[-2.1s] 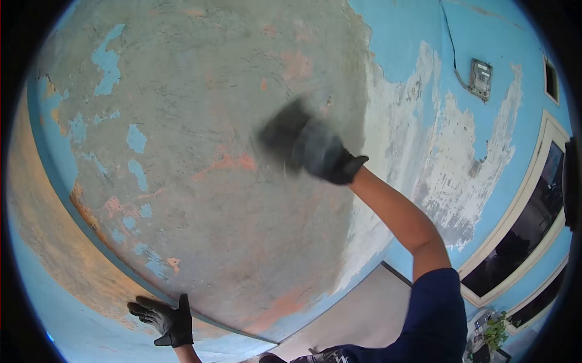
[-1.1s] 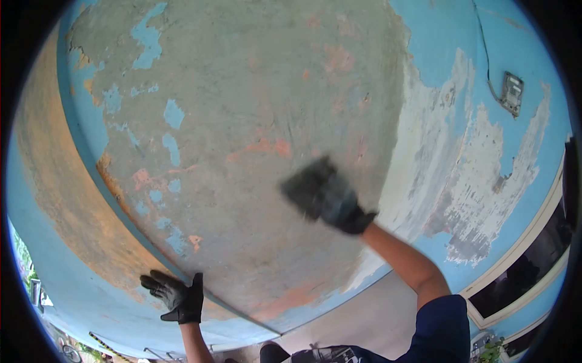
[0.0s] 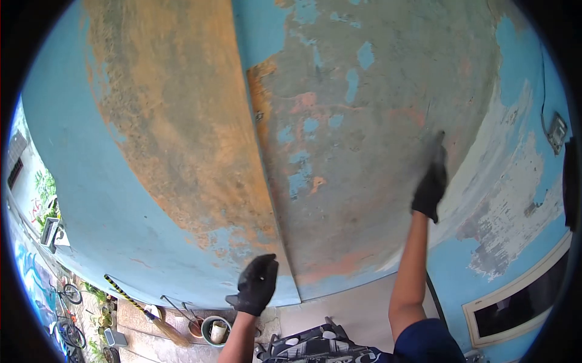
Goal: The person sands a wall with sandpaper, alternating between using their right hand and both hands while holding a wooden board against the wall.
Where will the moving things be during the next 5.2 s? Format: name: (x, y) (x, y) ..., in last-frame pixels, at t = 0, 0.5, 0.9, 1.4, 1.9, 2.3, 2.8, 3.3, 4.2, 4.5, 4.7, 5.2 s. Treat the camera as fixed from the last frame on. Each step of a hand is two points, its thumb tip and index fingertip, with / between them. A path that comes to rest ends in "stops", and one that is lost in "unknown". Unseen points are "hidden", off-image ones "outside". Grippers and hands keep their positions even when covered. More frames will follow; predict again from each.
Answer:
dark gray sandpaper sheet: (436, 151) (335, 118) (389, 142) (337, 258) (328, 285) (283, 57) (308, 133) (322, 137) (331, 217) (349, 294) (341, 286) (375, 103)
left hand: (275, 265)/(274, 259) (236, 238)/(239, 235) (233, 237)/(238, 235) (233, 237)/(238, 234) (321, 290)/(329, 277) (288, 89)/(285, 36) (314, 164)/(322, 124) (332, 154)/(337, 123) (340, 224)/(343, 206) (356, 299)/(356, 282) (352, 299)/(356, 279) (275, 242)/(230, 213)
right hand: (433, 172)/(435, 170) (339, 142)/(334, 113) (360, 166)/(359, 145) (338, 265)/(346, 262) (331, 296)/(328, 282) (367, 259)/(358, 254) (375, 275)/(370, 272) (387, 266)/(380, 264) (380, 268)/(372, 267) (362, 282)/(345, 287) (349, 282)/(337, 283) (362, 155)/(365, 131)

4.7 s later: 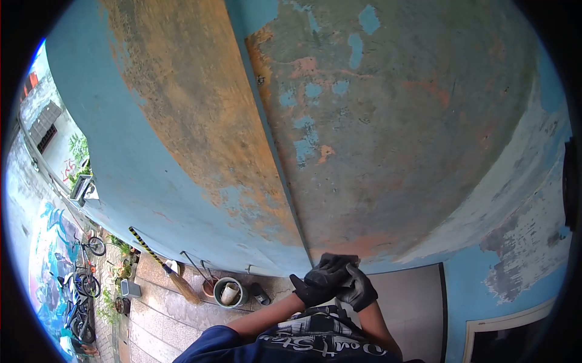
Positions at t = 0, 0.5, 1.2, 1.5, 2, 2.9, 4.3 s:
dark gray sandpaper sheet: (340, 267) (382, 70) (353, 145) (396, 137) (361, 128) (323, 71) (468, 126)
left hand: (346, 283)/(355, 263) (279, 207)/(237, 172) (282, 208)/(242, 175) stops
right hand: (351, 264)/(339, 263) (366, 126)/(371, 101) (324, 163)/(325, 137) (314, 169)/(315, 145) (307, 160)/(310, 140) (381, 78)/(381, 71) (453, 144)/(458, 124)

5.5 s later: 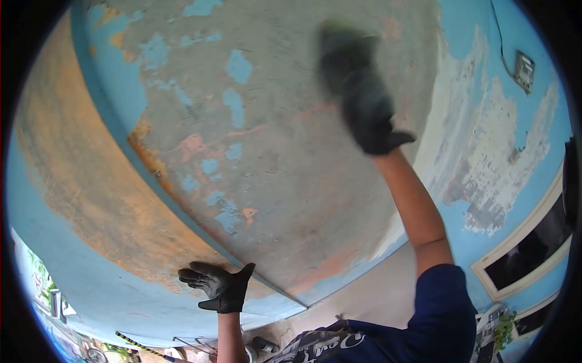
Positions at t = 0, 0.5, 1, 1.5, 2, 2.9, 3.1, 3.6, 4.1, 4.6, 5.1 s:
dark gray sandpaper sheet: (346, 56) (282, 21) (238, 178) (162, 162) (150, 155) (173, 100) outside outside outside outside hidden
left hand: (249, 268)/(187, 266) (249, 271)/(193, 263) (250, 273)/(194, 264) (247, 292)/(205, 269) (250, 311)/(208, 286) (183, 121)/(167, 69) (146, 6)/outside outside outside outside unknown
right hand: (334, 104)/(317, 98) (284, 90)/(272, 76) (254, 176)/(233, 157) (176, 158)/(140, 146) (183, 165)/(131, 155) (336, 199)/(355, 164) (322, 206)/(349, 166) (331, 213)/(352, 168) (326, 213)/(349, 169) (329, 214)/(349, 169) (330, 215)/(349, 171)

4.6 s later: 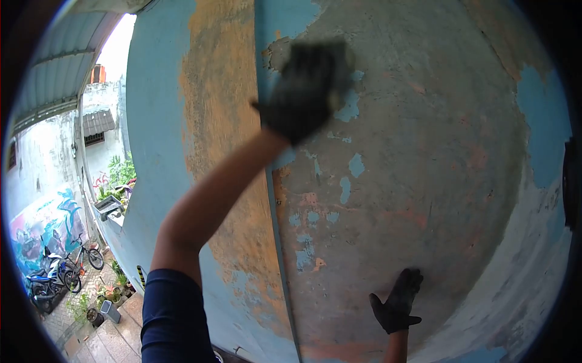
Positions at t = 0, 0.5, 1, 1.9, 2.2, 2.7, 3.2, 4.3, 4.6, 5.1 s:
dark gray sandpaper sheet: (322, 71) (289, 16) (308, 50) (346, 156) (294, 39) (330, 97) (340, 160) (350, 280) (367, 128) (343, 55)
left hand: (330, 95)/(327, 60) (318, 37)/(304, 16) (321, 68)/(314, 42) (342, 161)/(348, 127) (317, 61)/(304, 32) (335, 114)/(337, 90) (332, 182)/(340, 152) (336, 314)/(335, 272) (281, 222)/(250, 192) (271, 221)/(249, 195)

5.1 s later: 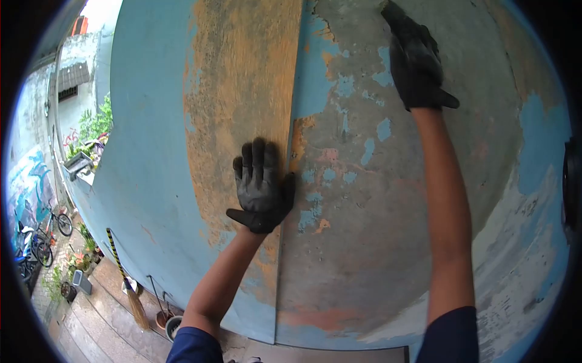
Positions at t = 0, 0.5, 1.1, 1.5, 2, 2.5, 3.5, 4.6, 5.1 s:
dark gray sandpaper sheet: (405, 27) (344, 65) (363, 87) (354, 264) (359, 246) (331, 131) (349, 23) (378, 225) (413, 227)
left hand: (285, 176)/(270, 143) (285, 179)/(268, 147) (289, 187)/(272, 154) (320, 276)/(328, 265) (337, 259)/(341, 253) (273, 226)/(241, 182) (270, 235)/(246, 194) (272, 242)/(246, 206) (271, 244)/(246, 210)
right hand: (359, 66)/(350, 47) (329, 100)/(339, 70) (380, 82)/(383, 61) (376, 247)/(376, 240) (356, 267)/(361, 249) (355, 112)/(356, 103) (333, 53)/(335, 31) (363, 240)/(369, 224) (397, 234)/(403, 221)

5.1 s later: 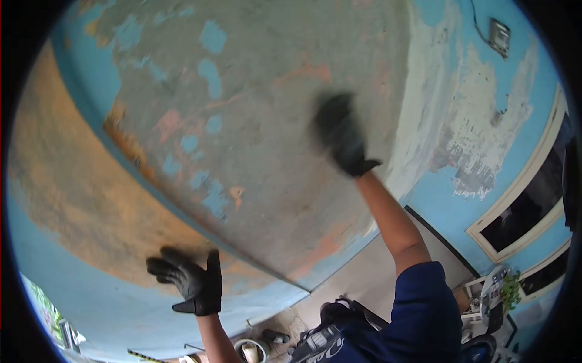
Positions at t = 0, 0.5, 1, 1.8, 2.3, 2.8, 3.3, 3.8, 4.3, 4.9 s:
dark gray sandpaper sheet: (333, 118) (386, 69) (365, 52) (325, 66) (361, 50) (379, 13) (386, 73) (311, 121) (265, 49) (251, 156)
left hand: (211, 253)/(159, 251) (219, 221)/(163, 242) (220, 227)/(165, 238) (222, 223)/(163, 241) unknown
right hand: (320, 137)/(316, 119) (371, 91)/(370, 77) (376, 79)/(373, 65) (389, 55)/(372, 38) (380, 52)/(376, 41) (341, 56)/(337, 47) (369, 90)/(364, 76) (344, 121)/(339, 101) (277, 70)/(257, 60) (290, 114)/(273, 98)

